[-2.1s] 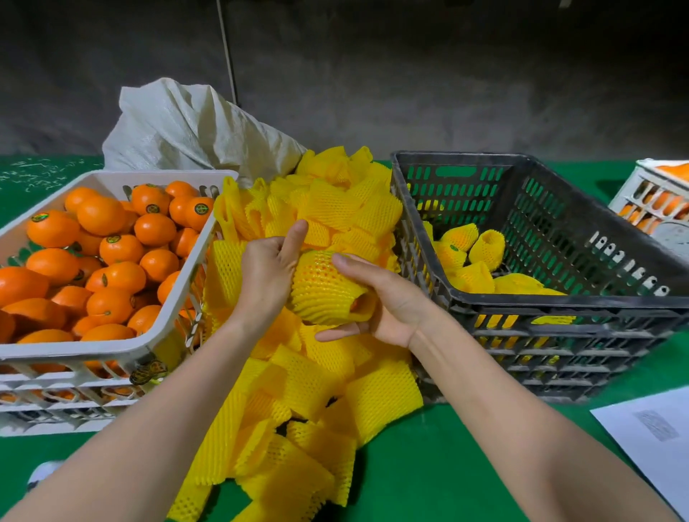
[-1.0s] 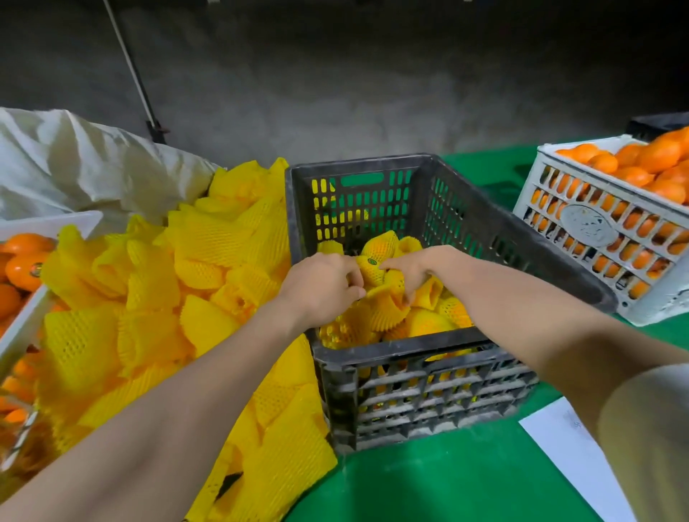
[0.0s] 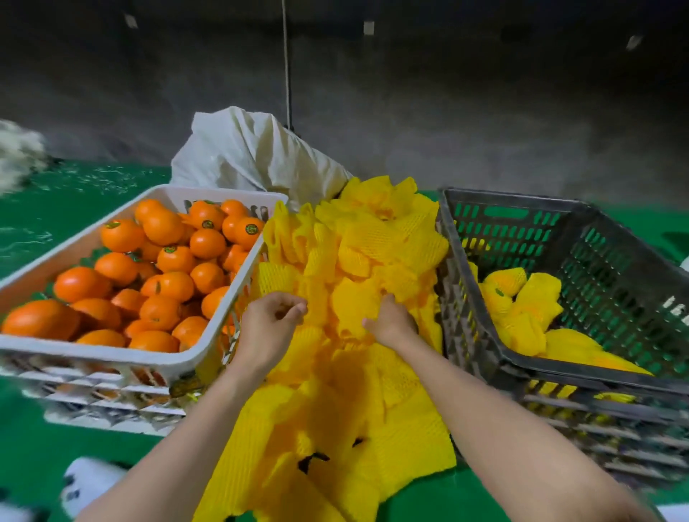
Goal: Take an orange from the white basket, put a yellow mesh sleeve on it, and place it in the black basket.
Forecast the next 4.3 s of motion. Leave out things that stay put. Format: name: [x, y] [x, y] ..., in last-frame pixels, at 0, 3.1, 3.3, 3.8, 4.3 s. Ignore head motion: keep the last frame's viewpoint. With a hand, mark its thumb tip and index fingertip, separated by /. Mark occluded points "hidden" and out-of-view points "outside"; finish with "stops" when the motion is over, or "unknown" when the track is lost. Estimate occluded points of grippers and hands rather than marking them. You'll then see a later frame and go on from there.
orange: hidden [311, 288] [311, 298] [319, 311] [323, 311]
yellow mesh sleeve: [356, 305] [329, 321] [311, 314] [324, 311] [322, 315]
left hand: [304, 301]/[310, 307] [301, 279]/[321, 270] [287, 271]/[332, 277] [297, 270]/[335, 280] [291, 263]/[291, 307]
right hand: [365, 321]/[385, 304] [338, 268]/[339, 286] [327, 259]/[342, 288] [339, 269]/[320, 282] [342, 264]/[325, 271]

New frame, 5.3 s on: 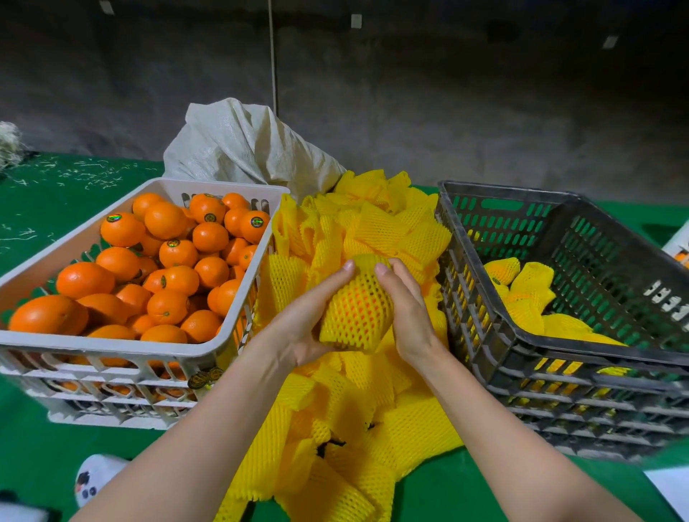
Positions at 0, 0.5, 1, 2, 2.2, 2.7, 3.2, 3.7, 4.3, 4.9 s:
orange: [356, 312] [348, 307] [494, 261] hidden hidden hidden hidden hidden hidden hidden
yellow mesh sleeve: [356, 307] [355, 307] [546, 268] [512, 301] [517, 306] hidden hidden hidden hidden hidden
yellow mesh sleeve: hidden hidden hidden hidden hidden hidden hidden [300, 289] [198, 267] [200, 284]
left hand: [357, 267]/[381, 282] [356, 268]/[370, 278] [433, 211]/[460, 228] [511, 271]/[521, 270] [510, 267]/[520, 262] [378, 235]/[387, 230] [281, 257]/[286, 251] [306, 302]/[299, 290] [164, 201]/[174, 224] [264, 223]/[256, 210]
right hand: [370, 269]/[365, 266] [360, 275]/[369, 252] [474, 255]/[502, 232] [495, 285]/[479, 262] [501, 275]/[488, 256] [407, 261]/[404, 258] [309, 330]/[303, 318] [311, 289]/[306, 265] [217, 231]/[216, 231] [212, 249]/[215, 243]

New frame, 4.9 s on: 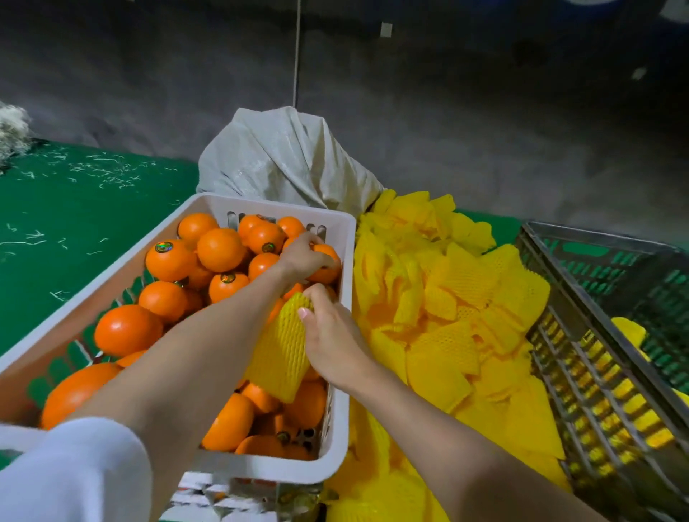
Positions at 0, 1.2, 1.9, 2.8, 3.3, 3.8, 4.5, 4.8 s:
orange: [323, 263] [465, 338] [552, 392] [533, 400] [515, 400] [531, 415] [534, 423] [550, 410]
yellow mesh sleeve: [282, 348] outside outside outside [683, 490] outside outside outside
left hand: [337, 260]/[325, 242] [459, 308]/[460, 312] [511, 348]/[536, 360] [512, 336]/[516, 346] [469, 325]/[461, 389] [483, 325]/[481, 384] [567, 380]/[548, 381] [541, 351]/[532, 344]
right hand: [299, 304]/[299, 293] [514, 340]/[492, 331] [593, 367]/[582, 383] [563, 339]/[501, 355] [532, 341]/[484, 351] [528, 354]/[506, 358] [536, 345]/[543, 362] [531, 414]/[532, 350]

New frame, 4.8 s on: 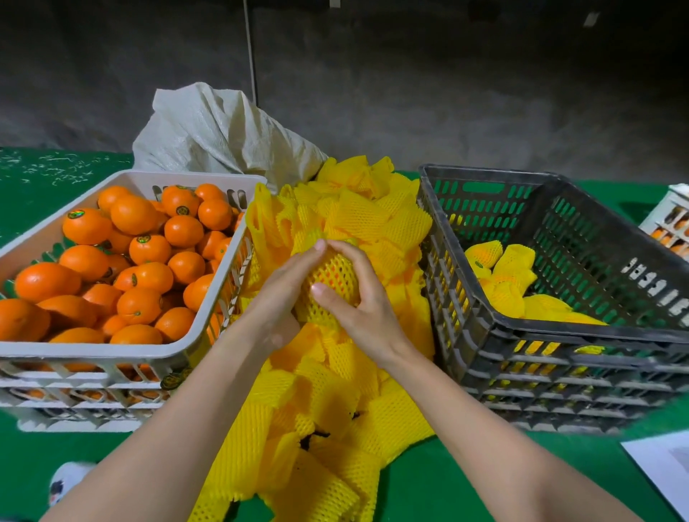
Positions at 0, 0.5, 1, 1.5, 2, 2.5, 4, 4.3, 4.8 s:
orange: [328, 282] [499, 212] [504, 264] [493, 263] hidden hidden hidden hidden hidden
yellow mesh sleeve: [326, 281] [578, 207] [525, 260] [526, 277] [526, 277] [526, 277] hidden hidden hidden
orange: [153, 278] [153, 278] [153, 278] [153, 278] [153, 278] [153, 278] [156, 280] [166, 281] [161, 219]
yellow mesh sleeve: hidden hidden hidden hidden [357, 299] [318, 269] [157, 283] [159, 292] [192, 274]
left hand: [325, 241]/[342, 245] [432, 209]/[448, 216] [501, 259]/[504, 263] [488, 247]/[501, 247] [334, 222]/[344, 216] [271, 269]/[263, 254] [162, 260]/[149, 258] [156, 273]/[146, 263] [162, 232]/[139, 190]
right hand: [313, 285]/[322, 242] [470, 214]/[497, 176] [521, 289]/[504, 260] [491, 266]/[478, 232] [359, 285]/[353, 264] [336, 289]/[344, 266] [165, 239]/[170, 244] [166, 246]/[174, 247] [208, 228]/[186, 225]

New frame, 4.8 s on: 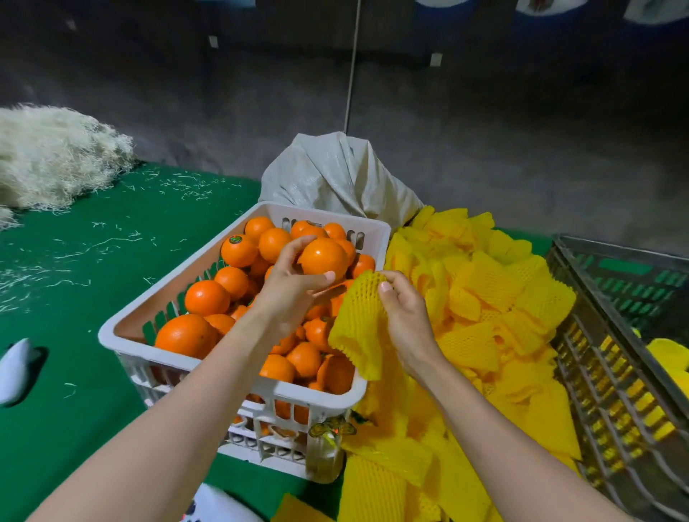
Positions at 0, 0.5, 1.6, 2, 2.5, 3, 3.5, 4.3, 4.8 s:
orange: [324, 260] [439, 301] [499, 360] [493, 373] [505, 371] [505, 379] [513, 384] [526, 351] outside
yellow mesh sleeve: [360, 323] [478, 388] [511, 389] [514, 378] [530, 387] [523, 377] [528, 383] [546, 357] outside
left hand: [337, 277]/[321, 234] [450, 286]/[462, 299] [483, 333]/[545, 357] [491, 322]/[516, 341] [500, 318]/[489, 367] [494, 322]/[500, 351] [553, 356]/[557, 370] [531, 310]/[527, 312] outside
right hand: [379, 280]/[366, 276] [472, 327]/[455, 325] [562, 352]/[544, 351] [530, 346]/[525, 354] [546, 349]/[513, 357] [534, 353]/[530, 358] [556, 349]/[568, 371] [524, 367]/[551, 330] outside

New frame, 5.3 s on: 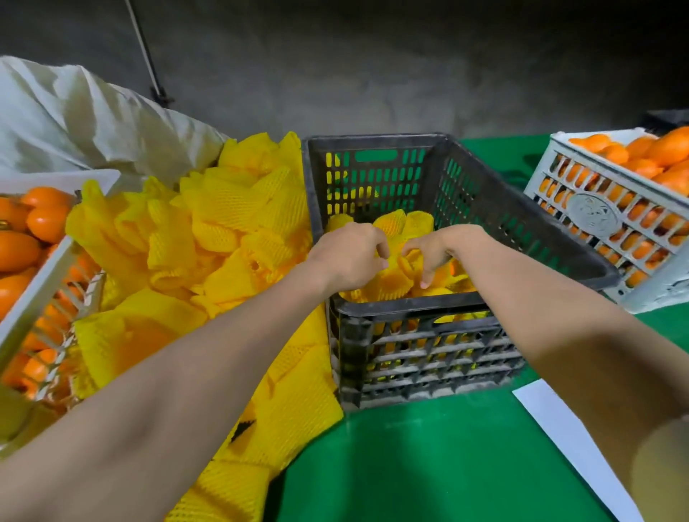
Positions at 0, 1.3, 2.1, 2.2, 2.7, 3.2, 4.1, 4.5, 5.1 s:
yellow mesh sleeve: [415, 264] [451, 266] stops
orange: outside outside outside outside outside outside [124, 282] [142, 310] [156, 308]
yellow mesh sleeve: hidden [162, 311] outside outside outside outside [159, 311] [153, 319] [170, 312]
left hand: [388, 256]/[387, 254] [156, 330]/[155, 309] outside outside outside outside [115, 269]/[144, 257] [121, 267]/[166, 268] [111, 257]/[119, 267]
right hand: [422, 287]/[403, 252] [177, 281]/[178, 271] outside outside outside outside [160, 247]/[149, 275] [176, 241]/[171, 278] [194, 255]/[140, 293]

